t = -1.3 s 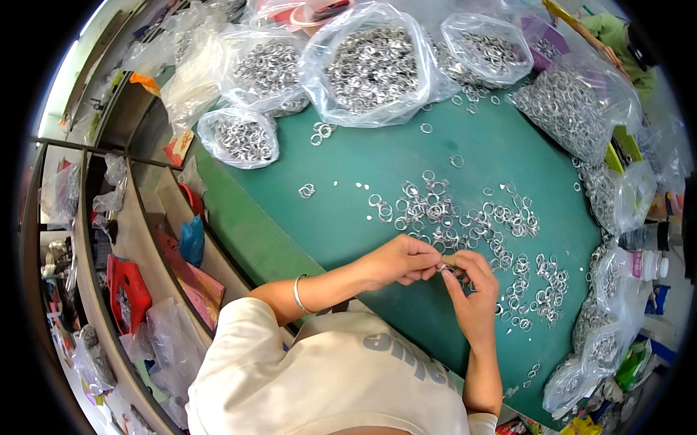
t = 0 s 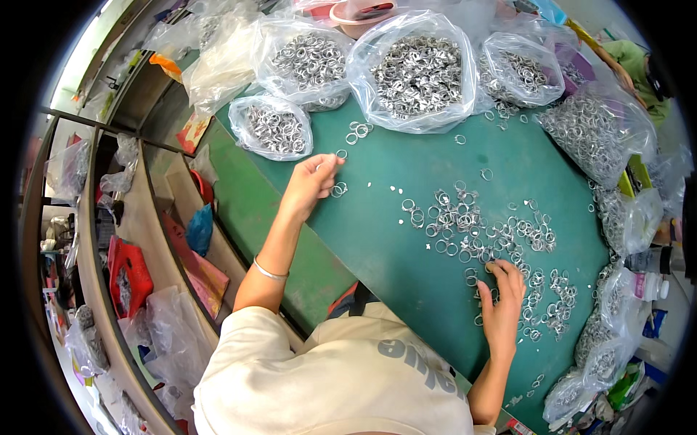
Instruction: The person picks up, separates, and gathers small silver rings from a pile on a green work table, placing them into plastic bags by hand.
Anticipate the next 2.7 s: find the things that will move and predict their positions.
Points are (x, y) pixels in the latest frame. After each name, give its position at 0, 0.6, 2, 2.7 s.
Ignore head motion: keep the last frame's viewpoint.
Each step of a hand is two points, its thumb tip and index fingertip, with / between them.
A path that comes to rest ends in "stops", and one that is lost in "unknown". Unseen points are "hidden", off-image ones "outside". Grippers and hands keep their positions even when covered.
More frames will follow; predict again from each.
small silver ring: (341, 186) (341, 186) (341, 186) (336, 168)
small silver ring: (341, 189) hidden (344, 189) (355, 207)
small silver ring: (337, 191) hidden (335, 196) (341, 211)
left hand: (328, 154)/(340, 160) (352, 172)/(365, 160) (344, 202)/(340, 192) (339, 172)/(338, 156)
right hand: (483, 285)/(492, 266) (478, 286)/(484, 271) (469, 285)/(475, 271) (440, 252)/(450, 223)

